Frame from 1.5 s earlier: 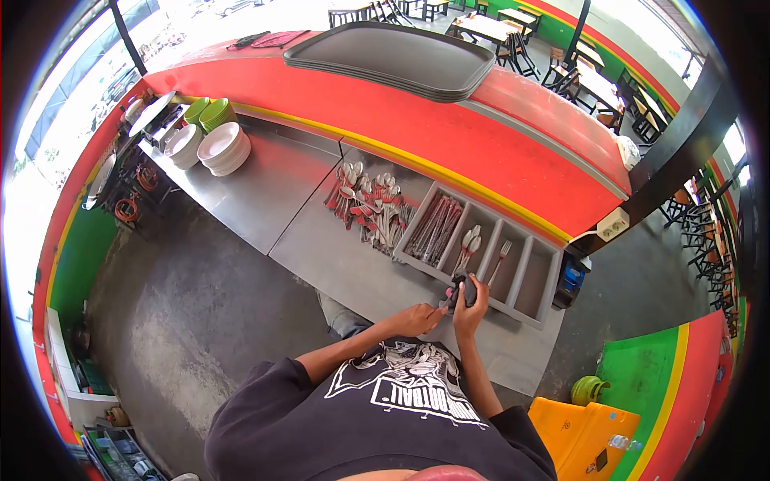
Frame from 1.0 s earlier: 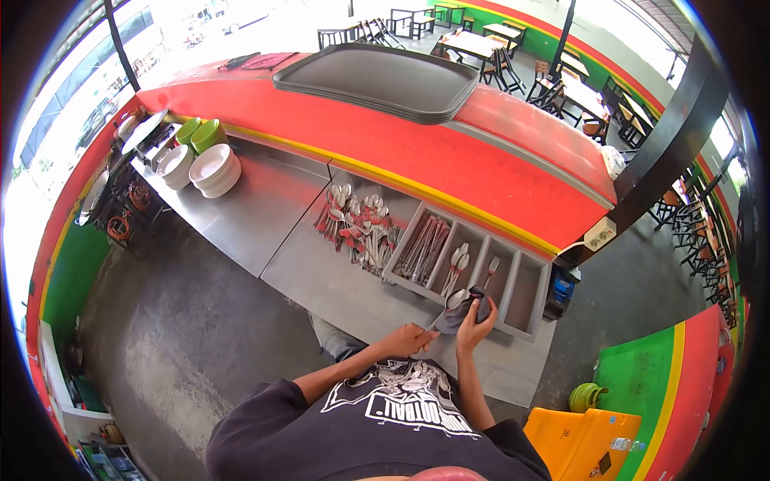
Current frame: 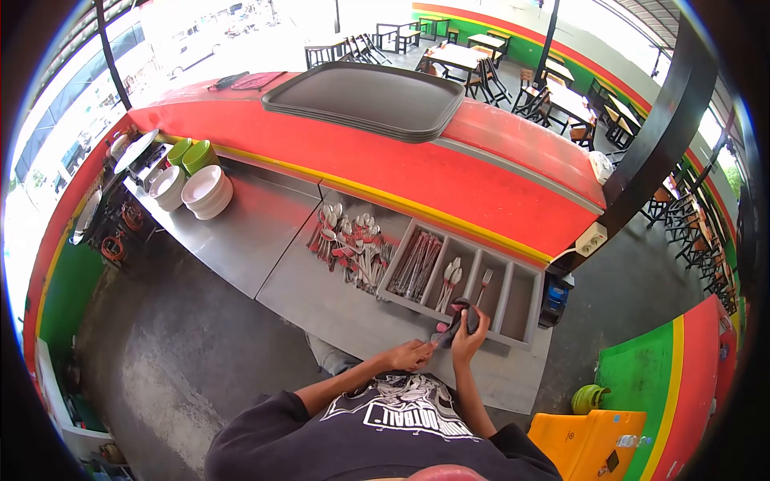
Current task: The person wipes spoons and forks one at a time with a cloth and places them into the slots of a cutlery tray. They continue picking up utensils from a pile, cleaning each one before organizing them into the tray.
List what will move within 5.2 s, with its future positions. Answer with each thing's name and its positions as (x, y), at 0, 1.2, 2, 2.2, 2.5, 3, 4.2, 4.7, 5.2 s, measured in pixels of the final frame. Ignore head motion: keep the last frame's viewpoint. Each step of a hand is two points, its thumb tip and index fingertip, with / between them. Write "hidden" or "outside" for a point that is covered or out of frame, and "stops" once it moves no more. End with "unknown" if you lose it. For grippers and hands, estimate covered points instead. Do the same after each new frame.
dark grey and pink cloth: (458, 322) (449, 326) (434, 346) (435, 340) (434, 338) (426, 341) (390, 303) (392, 303) (407, 297)
metal spoon: (443, 335) hidden (445, 308) (439, 304) (439, 295) (443, 287) hidden hidden hidden
metal spoon: hidden hidden hidden hidden hidden hidden (342, 234) (346, 243) (413, 277)
left hand: (436, 341)/(418, 360) (422, 330)/(401, 349) (432, 326)/(430, 338) (432, 307)/(429, 321) (427, 304)/(427, 319) (405, 311)/(407, 326) (360, 242)/(349, 248) (356, 250)/(349, 254) (404, 313)/(404, 312)
right hand: (465, 312)/(474, 308) (470, 306)/(468, 307) (438, 314)/(437, 317) (436, 306)/(438, 307) (438, 307)/(440, 307) (427, 314)/(430, 314) (390, 292)/(392, 291) (391, 292)/(392, 291) (421, 279)/(423, 275)

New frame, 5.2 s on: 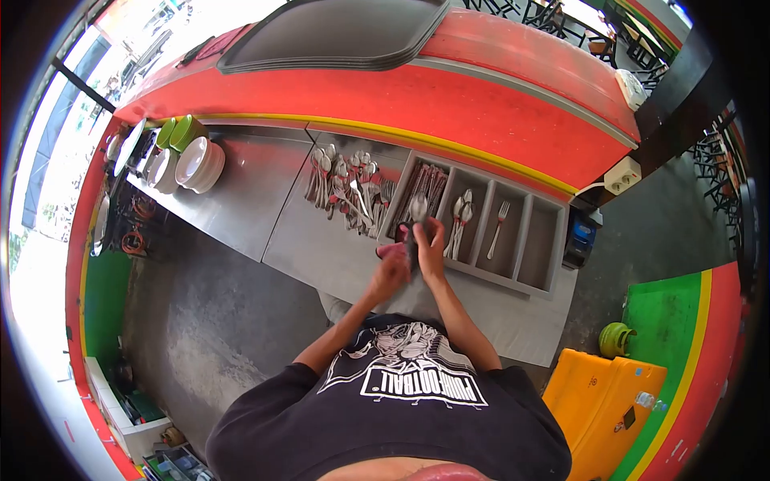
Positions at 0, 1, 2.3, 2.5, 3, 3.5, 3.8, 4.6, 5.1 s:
dark grey and pink cloth: (407, 247) (439, 251) (452, 261) (441, 254) (427, 262) (431, 261) (444, 263) (455, 254) (451, 258)
metal spoon: (413, 222) (403, 247) (432, 270) (418, 257) hidden hidden hidden hidden hidden
left hand: (405, 265)/(405, 263) (405, 283)/(407, 284) (411, 302)/(412, 305) (414, 294)/(415, 298) (419, 307)/(413, 307) (415, 290)/(412, 302) (414, 291)/(405, 310) (415, 282)/(405, 308) (422, 292)/(408, 315)
right hand: (420, 226)/(424, 219) (464, 239)/(465, 231) (482, 241)/(474, 236) (460, 244)/(448, 236) (426, 252)/(429, 246) (436, 248)/(437, 246) (450, 248)/(453, 247) (462, 243)/(463, 239) (454, 246)/(459, 241)

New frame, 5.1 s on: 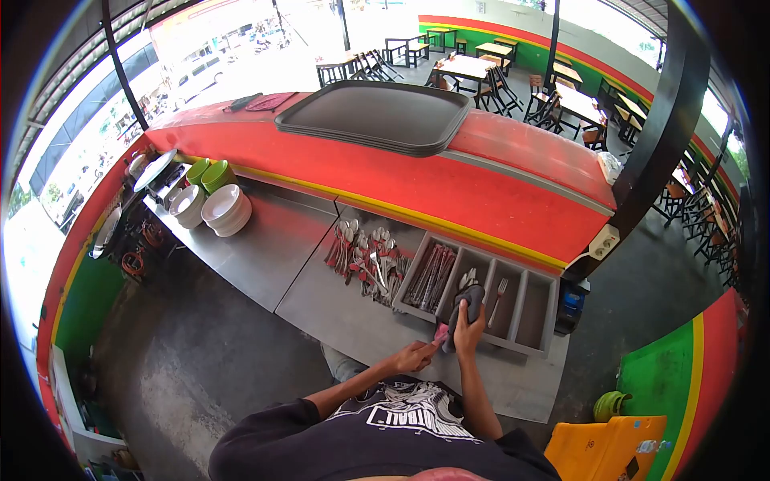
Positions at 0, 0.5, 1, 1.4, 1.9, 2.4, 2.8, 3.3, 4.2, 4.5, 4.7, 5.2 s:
dark grey and pink cloth: (462, 313) (467, 323) (456, 312) (474, 315) (472, 326) (446, 353) (448, 348) (450, 342) (454, 335) (454, 339) (451, 335) (436, 329)
metal spoon: hidden hidden hidden (449, 338) (451, 301) (453, 315) (462, 310) (465, 302) (462, 296) hidden hidden hidden
left hand: (436, 341)/(422, 362) (425, 345)/(422, 345) (437, 332)/(426, 350) (446, 342)/(441, 359) (438, 324)/(440, 340) (446, 327)/(443, 342) (451, 320)/(447, 335) (457, 307)/(452, 325) (450, 306)/(451, 321) (448, 311)/(445, 329) (446, 306)/(444, 326) (402, 293)/(408, 310)
right hand: (465, 301)/(469, 299) (486, 301)/(483, 301) (470, 301)/(460, 302) (479, 300)/(475, 304) (483, 314)/(479, 314) (452, 323)/(447, 329) (459, 319)/(452, 324) (462, 316)/(456, 319) (466, 315)/(463, 314) (467, 316)/(464, 317) (464, 316)/(460, 316) (444, 308)/(441, 310)

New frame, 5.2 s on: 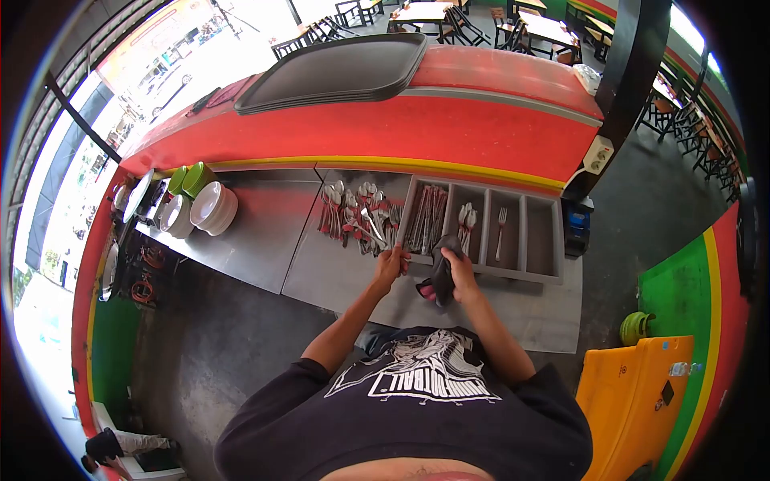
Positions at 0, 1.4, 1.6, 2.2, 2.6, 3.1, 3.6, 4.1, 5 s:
dark grey and pink cloth: (440, 272) (436, 251) (429, 253) (402, 259) (396, 250) (395, 252) (402, 259) (437, 246) (457, 237)
metal spoon: hidden (337, 209) (335, 211) (336, 214) (326, 241) (345, 240) (356, 227) (434, 210) (444, 241)
left hand: (398, 242)/(408, 259) (348, 224)/(337, 234) (347, 226)/(335, 240) (343, 228)/(338, 235) (343, 256)/(343, 262) (355, 256)/(354, 261) (364, 247)/(368, 251) (425, 238)/(426, 246) (432, 262)/(434, 271)
right hand: (444, 248)/(441, 251) (439, 238)/(435, 240) (430, 239)/(427, 242) (398, 243)/(398, 244) (395, 237)/(393, 239) (394, 241)/(395, 242) (399, 243)/(398, 242) (431, 228)/(431, 234) (455, 229)/(462, 220)

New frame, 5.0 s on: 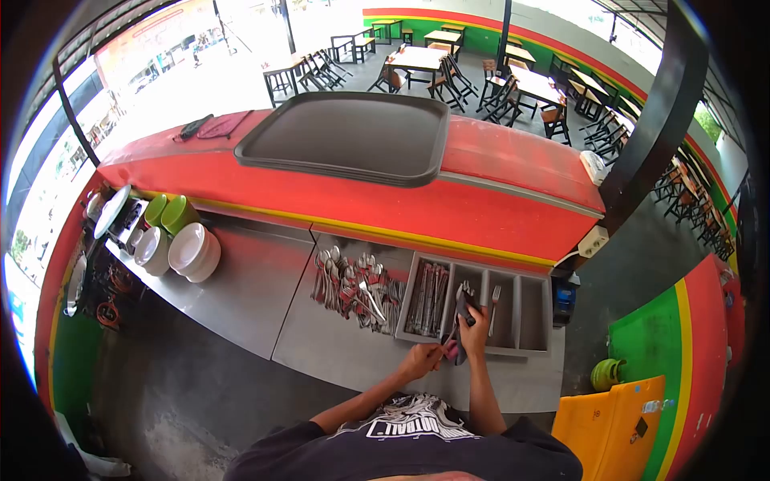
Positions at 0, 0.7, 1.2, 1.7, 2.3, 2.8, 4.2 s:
dark grey and pink cloth: (462, 322) (468, 323) (473, 333) (490, 351) (491, 326) (495, 331) (495, 323)
metal spoon: (454, 329) (469, 317) (480, 308) (496, 325) (483, 323) (488, 322) (486, 315)
left hand: (442, 349)/(442, 356) (449, 340)/(448, 347) (463, 336)/(462, 347) (489, 355)/(486, 363) (483, 341)/(480, 354) (472, 343)/(469, 355) (470, 338)/(468, 351)
right hand: (461, 315)/(468, 306) (476, 301)/(481, 296) (483, 323)/(478, 319) (493, 331)/(489, 332) (503, 295)/(495, 297) (520, 297)/(512, 299) (508, 283)/(508, 283)

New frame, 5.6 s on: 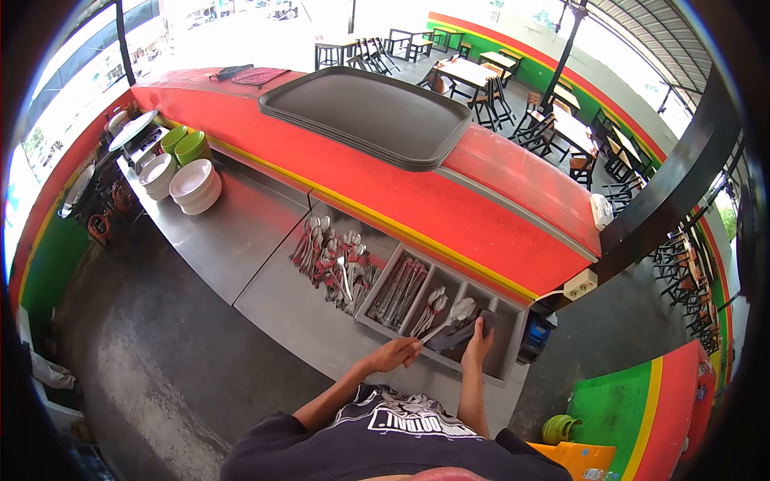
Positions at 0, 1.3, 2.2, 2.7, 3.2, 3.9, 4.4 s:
dark grey and pink cloth: (463, 334) (456, 333) (439, 344) (434, 350) (433, 350) (427, 350) (383, 333)
metal spoon: (446, 322) (432, 331) (431, 315) stops
left hand: (418, 345)/(413, 357) (410, 341)/(404, 353) (425, 335)/(421, 344) (427, 327)/(419, 344) (416, 326)/(411, 345) (358, 310)/(360, 324) (339, 285)/(329, 287)
right hand: (482, 318)/(483, 314) (461, 319)/(466, 317) (440, 332)/(439, 331) (442, 335)/(435, 335) (443, 334)/(431, 336) (445, 333)/(435, 332) (401, 319)/(388, 315)

